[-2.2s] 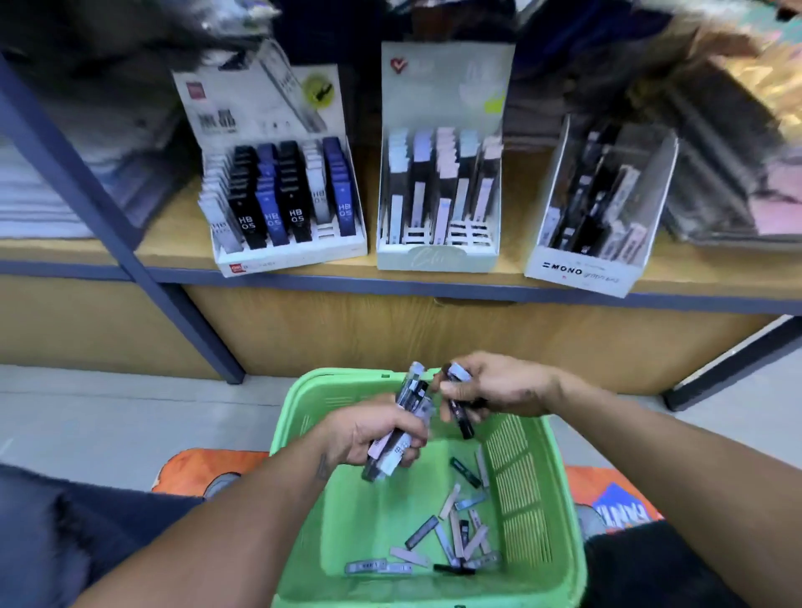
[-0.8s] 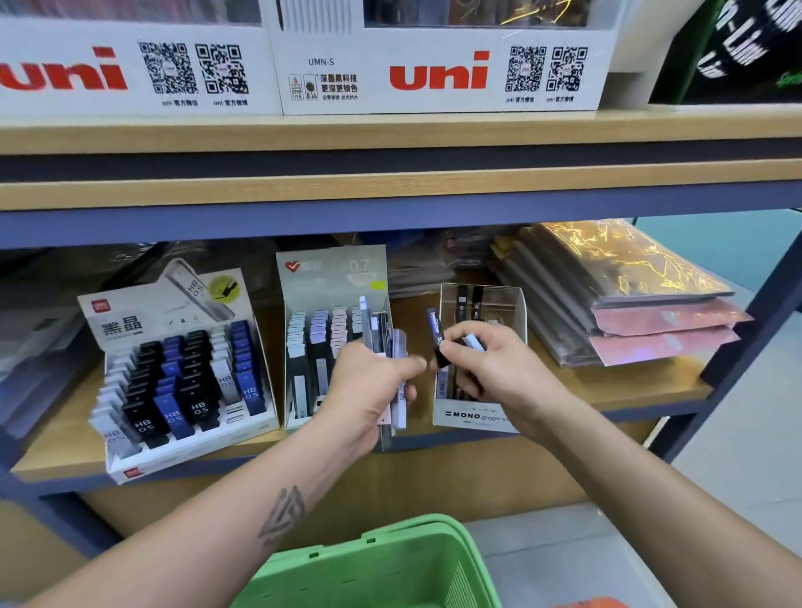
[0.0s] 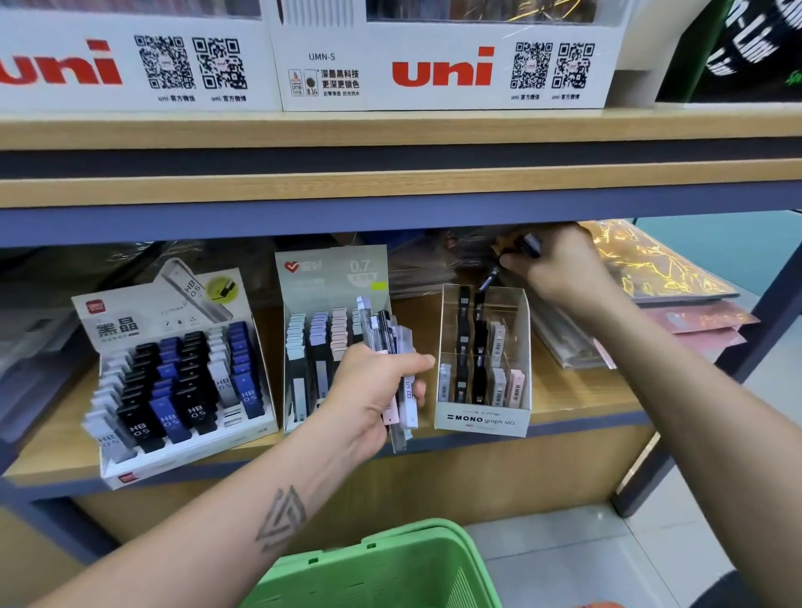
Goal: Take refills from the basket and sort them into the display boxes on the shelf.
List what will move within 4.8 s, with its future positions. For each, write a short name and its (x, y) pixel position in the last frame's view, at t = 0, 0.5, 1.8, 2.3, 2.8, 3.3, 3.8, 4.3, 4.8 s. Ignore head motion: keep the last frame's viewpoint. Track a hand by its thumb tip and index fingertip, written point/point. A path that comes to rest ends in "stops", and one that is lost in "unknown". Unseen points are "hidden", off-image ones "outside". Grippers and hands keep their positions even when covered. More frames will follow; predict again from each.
bunch of lead refill cases: (390, 372) (387, 376) (367, 373) (361, 367) (326, 353) (365, 340) (377, 354) stops
short black refill case: (490, 276) (480, 303) hidden hidden hidden hidden hidden hidden hidden
short black refill case: hidden hidden (433, 344) (403, 337) (393, 342) (402, 365) (491, 290) (480, 307) hidden
short pale blue refill case: (531, 243) (503, 272) (460, 350) (449, 316) (450, 329) (442, 334) (535, 263) (510, 293) (486, 324)
left hand: (432, 365)/(417, 359) (430, 371)/(414, 362) (416, 366)/(405, 357) (407, 368)/(394, 360) (366, 346)/(360, 341) (395, 349)/(386, 336) (419, 354)/(410, 347) (421, 365)/(412, 350) (415, 360)/(404, 351)
right hand: (500, 263)/(503, 242) (490, 285)/(494, 275) (419, 303)/(408, 318) (406, 313)/(406, 333) (406, 358)/(399, 337) (399, 374)/(406, 354) (495, 277)/(497, 268) (483, 300)/(484, 291) (449, 286)/(434, 308)

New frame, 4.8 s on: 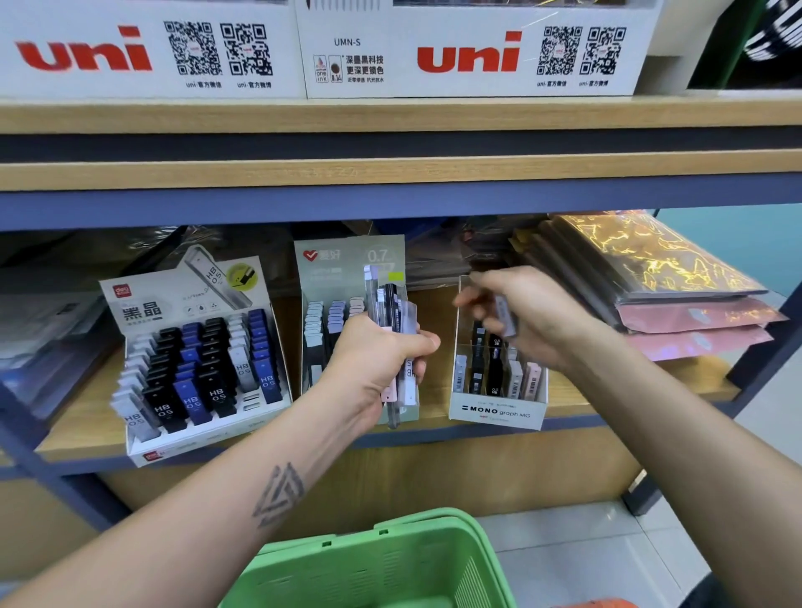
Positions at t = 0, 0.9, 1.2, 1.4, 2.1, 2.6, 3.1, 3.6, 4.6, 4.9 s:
bunch of lead refill cases: (392, 346) (381, 344) (371, 339) (383, 336) (382, 344) (386, 359) (391, 376) (401, 403) (163, 374) (113, 412)
short pale blue refill case: (505, 315) (436, 325) (431, 329) (430, 344) (467, 360) (463, 370) (461, 368) hidden hidden (461, 369)
translucent grey HB refill case: hidden hidden hidden hidden hidden hidden hidden (410, 361) (307, 338) (246, 366)
short pink refill case: hidden hidden hidden hidden hidden hidden (381, 414) (387, 434) (153, 397) (102, 435)
left hand: (433, 349)/(422, 340) (421, 346)/(409, 341) (411, 334)/(406, 336) (417, 338)/(404, 335) (421, 341)/(403, 336) (431, 358)/(414, 349) (440, 376)/(422, 368) (453, 389)/(449, 395) (202, 338)/(197, 353) (162, 373)/(147, 392)
right hand: (468, 276)/(452, 298) (443, 318)/(436, 308) (449, 333)/(448, 325) (433, 358)/(430, 339) (470, 349)/(467, 343) (477, 366)/(471, 378) (476, 355)/(461, 355) (423, 363)/(425, 358) (283, 335)/(285, 328) (238, 348)/(230, 331)

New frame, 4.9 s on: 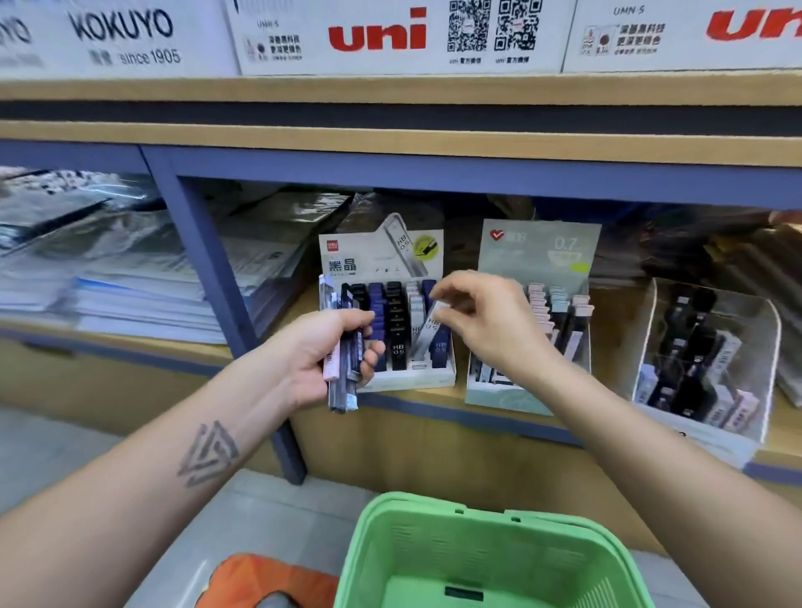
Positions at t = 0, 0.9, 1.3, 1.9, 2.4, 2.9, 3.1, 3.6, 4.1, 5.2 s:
bunch of lead refill cases: (341, 345) (355, 365) (378, 361) (496, 356) (600, 357) (603, 361) (603, 366) (607, 369) (609, 373) (591, 375)
short black refill case: hidden (381, 369) (408, 359) (557, 334) (731, 323) (741, 328) (739, 342) (719, 304) (710, 307) hidden
short black refill case: hidden hidden (400, 329) (524, 330) (628, 328) (631, 333) (632, 340) (636, 343) (641, 346) (664, 345)
short pink refill case: (332, 361) (334, 385) (357, 385) (479, 388) (590, 387) (591, 390) (590, 396) (593, 399) (594, 402) (573, 402)
left hand: (375, 321)/(369, 334) (397, 350)/(403, 355) (423, 357)/(437, 350) (550, 369)/(555, 356) (651, 362)/(646, 348) (650, 370)/(649, 355) (653, 378)/(653, 363) (653, 381)/(656, 367) (663, 384)/(665, 371) (640, 377)/(639, 360)
right hand: (436, 311)/(431, 294) (406, 311)/(397, 310) (420, 345)/(418, 335) (594, 338)/(575, 315) (766, 310)/(759, 291) (757, 316)/(758, 303) (753, 326)/(753, 315) (743, 283)/(742, 271) (733, 303)/(713, 292) (700, 339)/(678, 309)

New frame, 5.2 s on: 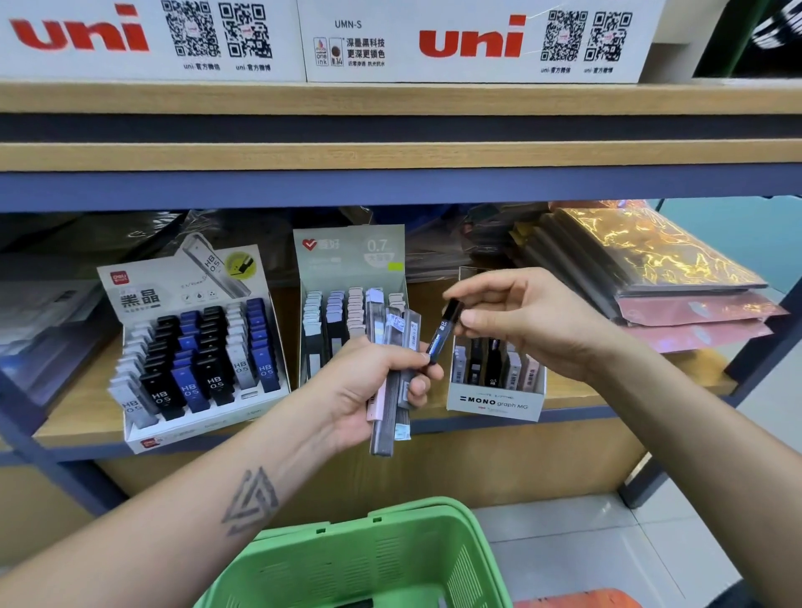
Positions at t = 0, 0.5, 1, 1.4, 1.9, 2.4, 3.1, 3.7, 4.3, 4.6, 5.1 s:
bunch of lead refill cases: (391, 371) (414, 370) (410, 373) (411, 375) (409, 377) (409, 381) (345, 406) (242, 399) (107, 441) (111, 450) (129, 431)
short black refill case: (444, 331) (544, 258) (504, 280) (504, 305) (502, 324) (498, 317) hidden hidden hidden hidden hidden
translucent grey HB refill case: (412, 336) (432, 333) (429, 337) (431, 337) (431, 338) (433, 342) (407, 368) (322, 399) (243, 358) (242, 370) (229, 373)
short pink refill case: (377, 401) (402, 399) (395, 403) (396, 405) (394, 408) (394, 407) (327, 431) (231, 435) (105, 438) (115, 451) (143, 424)
left hand: (429, 364)/(431, 348) (457, 358)/(458, 354) (453, 364)/(454, 358) (454, 366)/(455, 360) (453, 369)/(455, 363) (449, 372)/(459, 369) (389, 381)/(401, 388) (294, 373)/(291, 390) (156, 395)/(138, 407) (159, 396)/(141, 418) (174, 382)/(170, 398)
right hand: (467, 321)/(451, 296) (552, 253)/(555, 230) (514, 259)/(513, 246) (509, 289)/(509, 277) (504, 310)/(500, 299) (516, 307)/(500, 297) (433, 349)/(429, 341) (288, 415)/(299, 385) (234, 336)/(229, 324) (233, 354)/(229, 347) (212, 351)/(207, 345)

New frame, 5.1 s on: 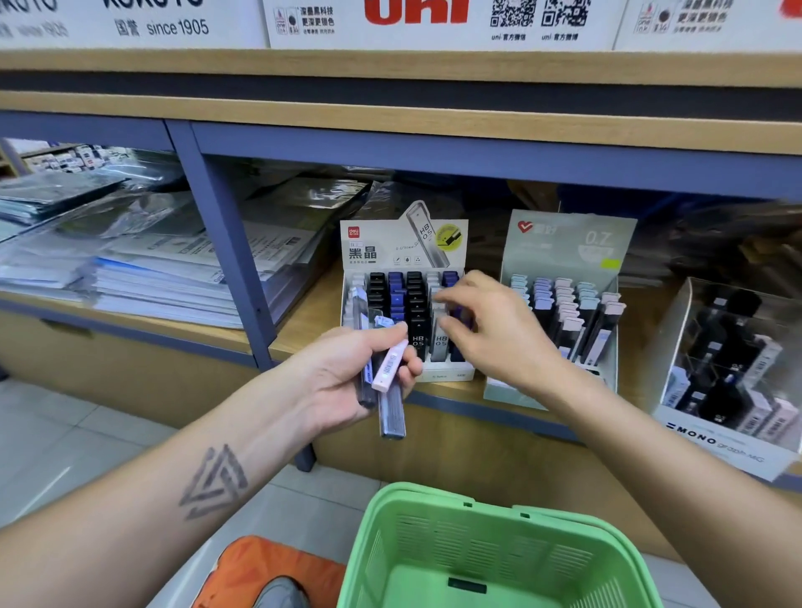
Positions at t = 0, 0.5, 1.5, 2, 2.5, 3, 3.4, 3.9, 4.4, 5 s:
bunch of lead refill cases: (380, 366) (489, 348) (691, 391) (693, 410) (705, 432) (713, 431) (705, 425) (634, 409) (518, 384) (466, 352)
short pink refill case: (390, 364) (526, 361) (800, 374) (794, 389) outside (801, 426) hidden hidden hidden hidden
long purple-capped refill case: hidden hidden hidden hidden hidden (728, 457) (734, 459) (670, 410) (594, 355) (546, 332)
long blue-capped refill case: hidden hidden hidden hidden hidden hidden (707, 434) (638, 420) (518, 395) (467, 362)
long purple-capped refill case: hidden hidden hidden hidden (690, 405) (697, 405) (691, 409) (623, 395) (518, 362) (461, 337)
left hand: (416, 333)/(414, 346) (524, 315)/(528, 329) (758, 389)/(755, 389) (760, 405)/(746, 403) (759, 422)/(759, 428) (760, 416)/(773, 432) (780, 439)/(775, 435) (690, 398)/(698, 417) (547, 370)/(553, 377) (493, 348)/(497, 346)
right hand: (441, 313)/(433, 306) (525, 366)/(515, 334) (787, 395)/(787, 367) outside outside (798, 415)/(797, 403) (760, 384)/(752, 392) (702, 356)/(695, 350) (620, 304)/(621, 294) (546, 301)/(548, 300)

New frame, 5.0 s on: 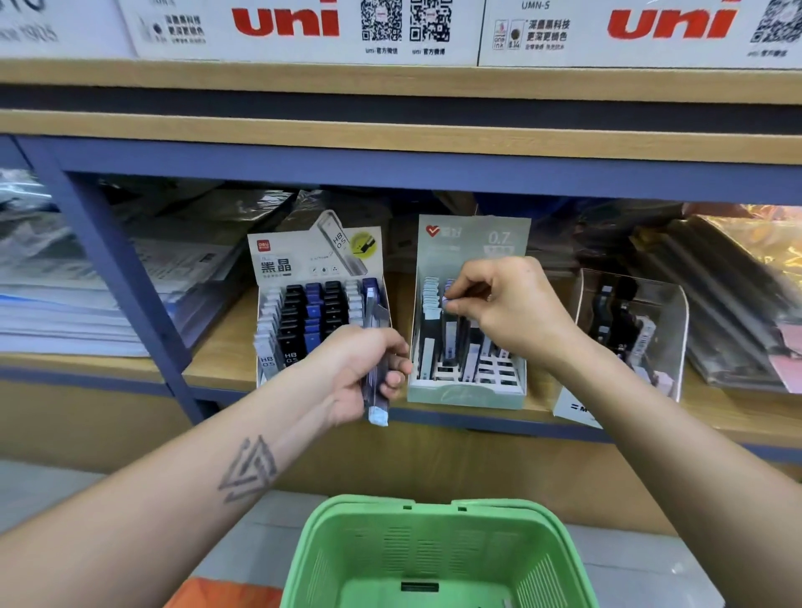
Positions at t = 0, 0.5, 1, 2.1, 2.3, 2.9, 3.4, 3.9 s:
bunch of lead refill cases: (376, 359) (392, 357) hidden hidden hidden hidden hidden hidden
long blue-capped refill case: (378, 369) (400, 365) (412, 348) (505, 327) (500, 329) (492, 334) (493, 342) (493, 342)
long purple-capped refill case: (371, 345) (383, 347) (388, 339) (445, 328) (446, 331) (451, 334) (456, 329) (442, 334)
left hand: (403, 352)/(406, 350) (414, 349)/(427, 348) (423, 329)/(444, 332) (455, 302)/(469, 322) (451, 313)/(470, 327) (457, 325)/(465, 323) (452, 333)/(453, 331) (427, 342)/(429, 339)
right hand: (447, 302)/(449, 301) (456, 307)/(452, 309) (449, 364)/(422, 340) (515, 293)/(512, 285) (504, 299)/(502, 291) (510, 309)/(495, 301) (494, 288)/(490, 273) (478, 302)/(469, 274)

